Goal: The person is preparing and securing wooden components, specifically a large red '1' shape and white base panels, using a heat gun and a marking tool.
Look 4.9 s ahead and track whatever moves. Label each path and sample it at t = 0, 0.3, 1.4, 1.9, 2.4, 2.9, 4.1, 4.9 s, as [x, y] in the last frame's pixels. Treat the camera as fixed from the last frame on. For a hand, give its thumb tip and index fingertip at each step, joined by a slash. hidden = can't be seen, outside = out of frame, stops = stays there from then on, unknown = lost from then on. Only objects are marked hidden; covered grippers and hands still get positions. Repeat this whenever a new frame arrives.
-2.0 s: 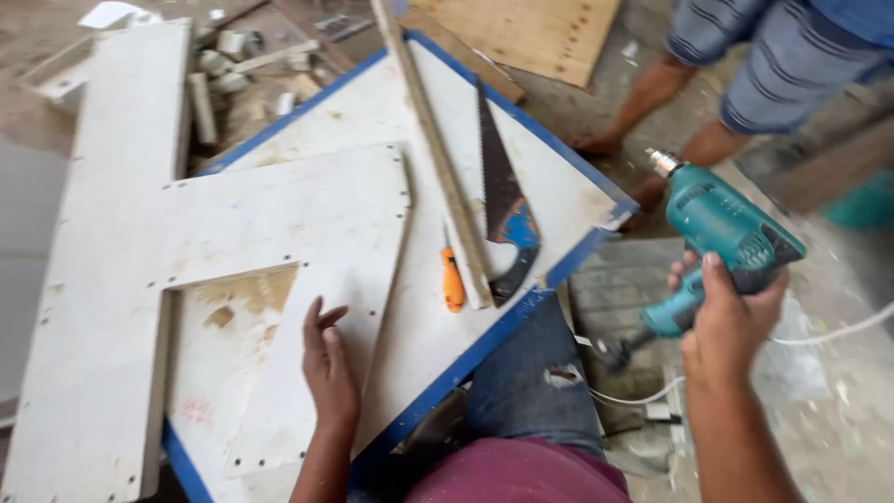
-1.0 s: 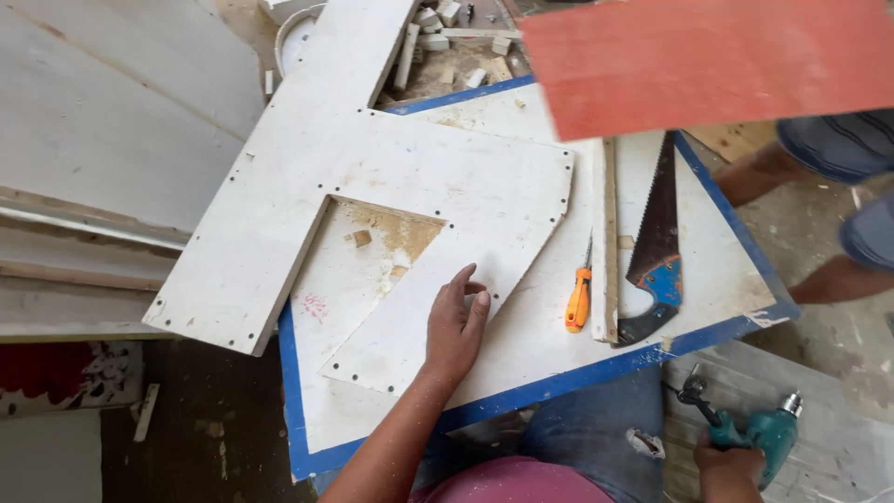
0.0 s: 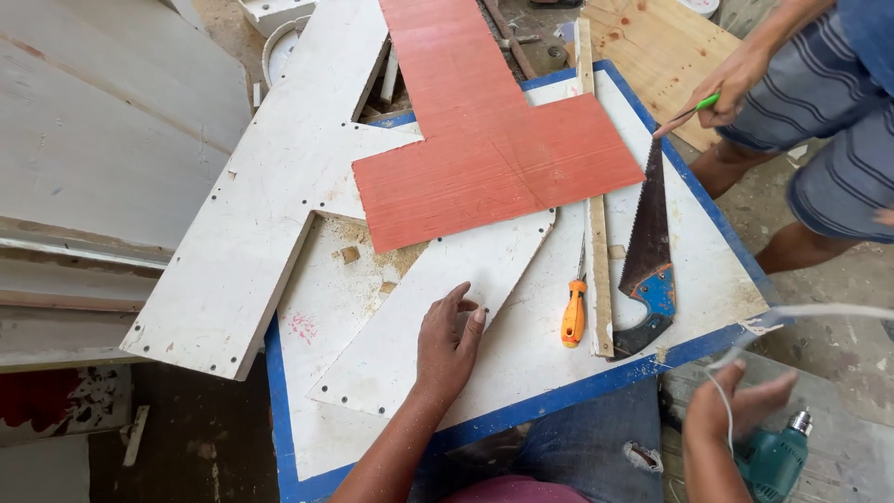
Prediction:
left hand: [481, 311]/[469, 284] [481, 311]/[472, 287] [491, 319]/[485, 307] stops
right hand: [743, 365]/[796, 376] [647, 316]/[656, 292] [558, 350]/[555, 329] stops

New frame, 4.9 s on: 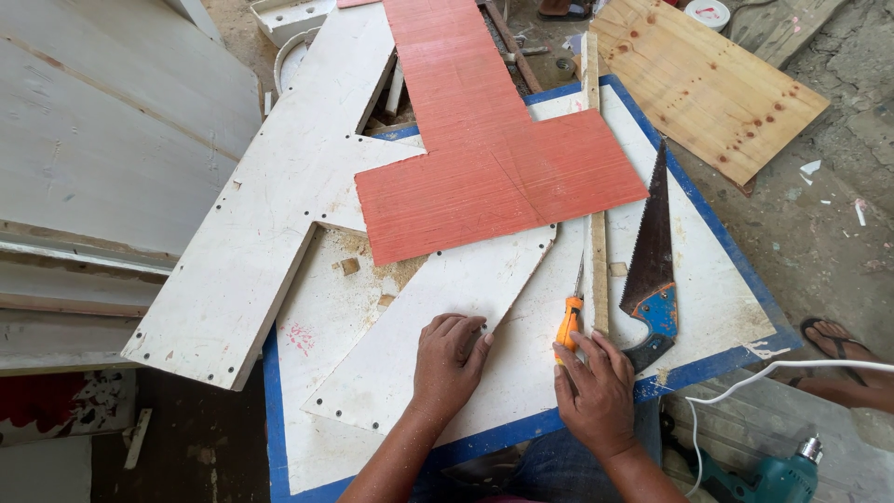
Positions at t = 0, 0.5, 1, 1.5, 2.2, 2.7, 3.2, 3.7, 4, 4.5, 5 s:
orange-handled screwdriver: [573, 312] [573, 312] [573, 312] [573, 312] [573, 312] [573, 312] [578, 330] [620, 354] [629, 358] [617, 366] [573, 350]
hand saw with blue and black handle: [651, 271] [651, 271] [651, 271] [651, 271] [651, 271] [659, 278] [642, 300] stops
left hand: [489, 336]/[486, 323] [489, 336]/[486, 324] [488, 337]/[486, 323] [428, 317]/[435, 295] [477, 376]/[464, 318] [362, 410]/[330, 377] [459, 399]/[446, 363] [532, 357]/[534, 339] [596, 297]/[584, 285] [552, 341]/[558, 342] [441, 321]/[447, 315]
right hand: [559, 368]/[556, 345] [559, 369]/[555, 344] [559, 369]/[555, 346] [614, 368]/[617, 334] [579, 368]/[592, 325] [613, 367]/[633, 332] [568, 295]/[590, 256] [638, 333]/[629, 303] [650, 337]/[631, 322] [630, 344]/[618, 330] [560, 380]/[558, 312]

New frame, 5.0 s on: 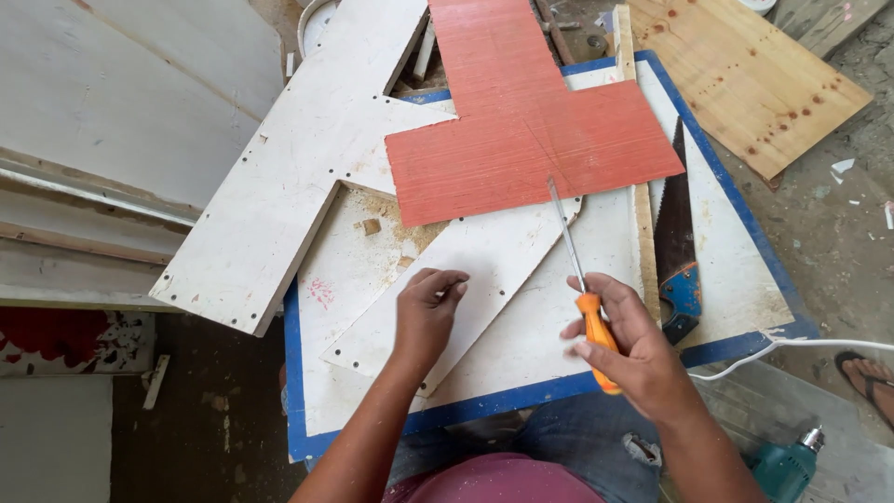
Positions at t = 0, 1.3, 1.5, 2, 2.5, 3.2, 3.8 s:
orange-handled screwdriver: [594, 319] [651, 285] [615, 251] [566, 242] [539, 247] [536, 242] [534, 239]
left hand: [463, 285]/[469, 279] [506, 296]/[507, 280] [501, 294]/[501, 268] [502, 294]/[502, 269] [507, 294]/[506, 286] stops
right hand: [580, 344]/[583, 279] [655, 291]/[705, 261] [611, 256]/[664, 209] [562, 250]/[594, 202] [541, 258]/[549, 197] [522, 247]/[556, 211] [526, 234]/[530, 201]

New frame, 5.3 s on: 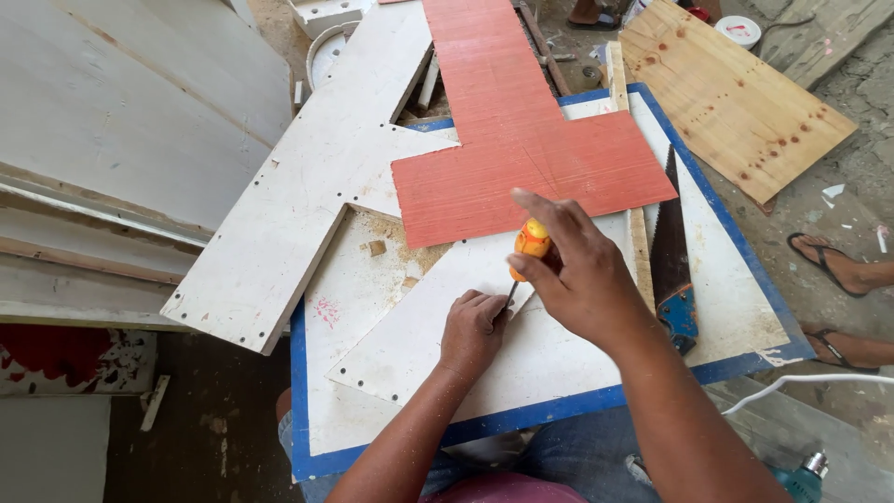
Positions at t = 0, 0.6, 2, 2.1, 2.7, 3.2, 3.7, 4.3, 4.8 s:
right hand: [513, 253]/[517, 198] [507, 258]/[544, 216] [516, 257]/[536, 216] [520, 245]/[510, 213] [510, 258]/[536, 218] [510, 257]/[512, 217] [514, 250]/[512, 222] [514, 254]/[511, 221] [508, 273]/[499, 229]

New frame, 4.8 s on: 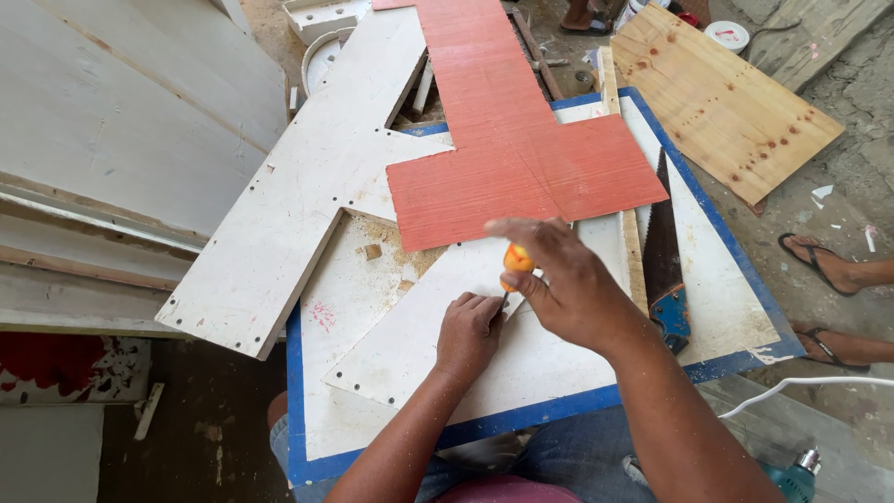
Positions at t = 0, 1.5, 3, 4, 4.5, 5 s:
orange-handled screwdriver: [515, 264] [505, 277] [498, 268] [499, 286] [504, 301] [516, 269]
right hand: [501, 274]/[491, 231] [467, 315]/[493, 314] [470, 270]/[449, 248] [478, 289]/[468, 311] [486, 333]/[447, 326] [489, 286]/[459, 269]

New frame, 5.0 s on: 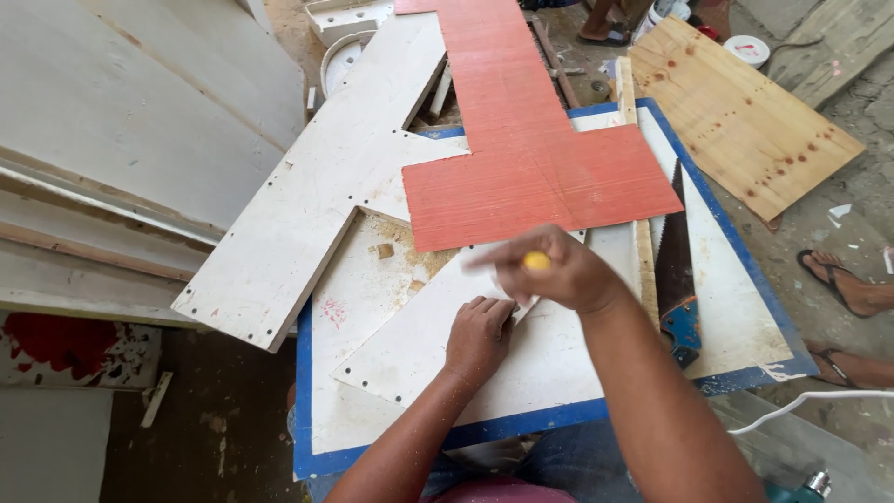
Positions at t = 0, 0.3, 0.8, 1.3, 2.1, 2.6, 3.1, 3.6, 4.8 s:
orange-handled screwdriver: [534, 267] [530, 264] [525, 272] [526, 258] [522, 290] [514, 266] [516, 275] [517, 281] [505, 252]
right hand: [506, 282]/[477, 265] [489, 275]/[505, 279] [490, 286]/[475, 282] [495, 271]/[466, 255] [499, 324]/[460, 306] [475, 281]/[454, 274] [485, 304]/[456, 287] [485, 300]/[453, 294] [469, 231]/[462, 237]

